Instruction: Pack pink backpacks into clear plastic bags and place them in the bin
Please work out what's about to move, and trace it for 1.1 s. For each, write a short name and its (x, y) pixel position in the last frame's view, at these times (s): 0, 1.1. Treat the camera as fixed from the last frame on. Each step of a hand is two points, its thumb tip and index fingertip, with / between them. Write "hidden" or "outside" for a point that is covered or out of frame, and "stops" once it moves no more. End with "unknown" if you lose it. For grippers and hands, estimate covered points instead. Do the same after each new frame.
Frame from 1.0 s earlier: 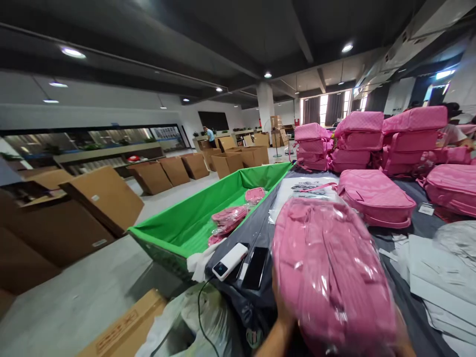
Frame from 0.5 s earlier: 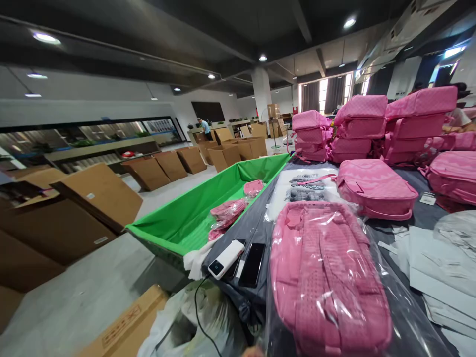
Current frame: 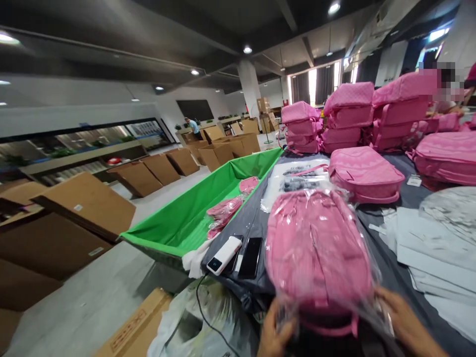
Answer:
pink backpack: (318, 253) (310, 232)
clear plastic bag: (321, 270) (313, 260)
left hand: (281, 294)/(277, 288) (358, 310)/(345, 311)
right hand: (376, 287)/(376, 299) (384, 325)/(379, 330)

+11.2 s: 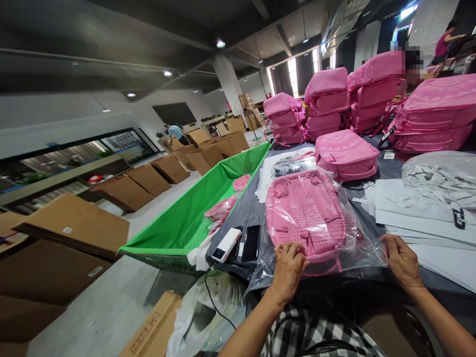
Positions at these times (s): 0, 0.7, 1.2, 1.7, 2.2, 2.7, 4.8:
clear plastic bag: (314, 228) (308, 223) (309, 222) (308, 222) (309, 221) (307, 219) (307, 224)
left hand: (308, 260)/(308, 260) (310, 250)/(305, 253) (309, 248)/(302, 251) (310, 248)/(303, 250) (311, 248)/(303, 248) (312, 247)/(306, 250) (283, 246)/(277, 248)
right hand: (385, 236)/(381, 242) outside outside outside (325, 250)/(336, 248) (327, 246)/(331, 240) outside

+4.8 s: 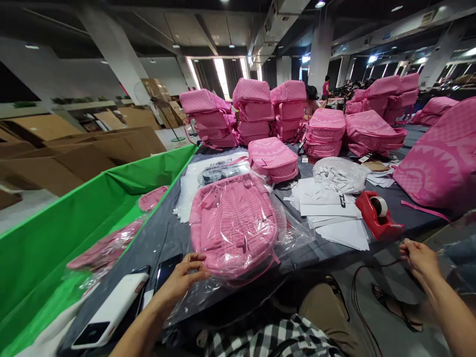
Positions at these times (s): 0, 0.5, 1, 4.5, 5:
pink backpack: (273, 159) (273, 159) (273, 159) (266, 248) (255, 237)
left hand: (211, 271)/(203, 276) (211, 271)/(203, 269) (212, 269)/(204, 270) (209, 293)/(212, 270) (200, 218)/(181, 221)
right hand: (396, 224)/(405, 237) (234, 281)/(250, 275) (218, 257)/(219, 252) unknown

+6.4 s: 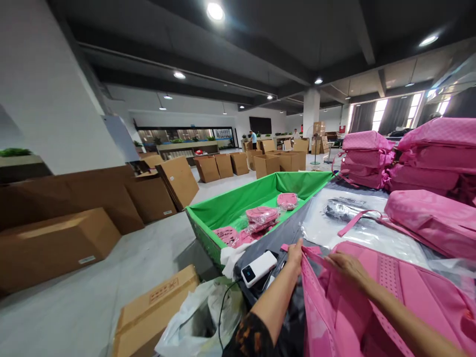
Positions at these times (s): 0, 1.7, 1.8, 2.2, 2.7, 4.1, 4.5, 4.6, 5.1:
pink backpack: (383, 307) (405, 327) (409, 334) (408, 353) (404, 339) outside (398, 351) (395, 345) (386, 336)
right hand: (325, 256)/(322, 257) outside outside outside (408, 279)/(409, 263) (406, 287)/(403, 280) (426, 292)/(424, 285) (424, 294)/(425, 290) (360, 258)/(355, 252)

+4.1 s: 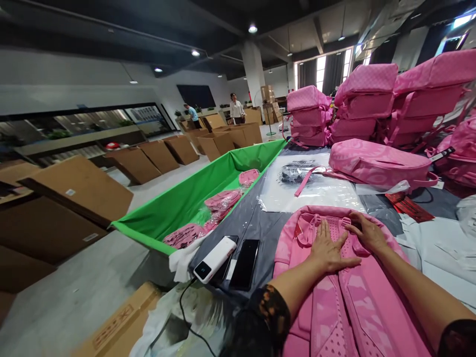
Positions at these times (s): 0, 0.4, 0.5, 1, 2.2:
pink backpack: (342, 283) (343, 271) (341, 268) (335, 265) (344, 298)
left hand: (358, 255)/(343, 224) (360, 262)/(344, 230) (358, 260)/(344, 226) (353, 254)/(343, 226) (347, 275)/(341, 271)
right hand: (346, 223)/(345, 218) (359, 221)/(358, 215) (358, 222)/(359, 219) (313, 212)/(309, 208) (335, 260)/(333, 241)

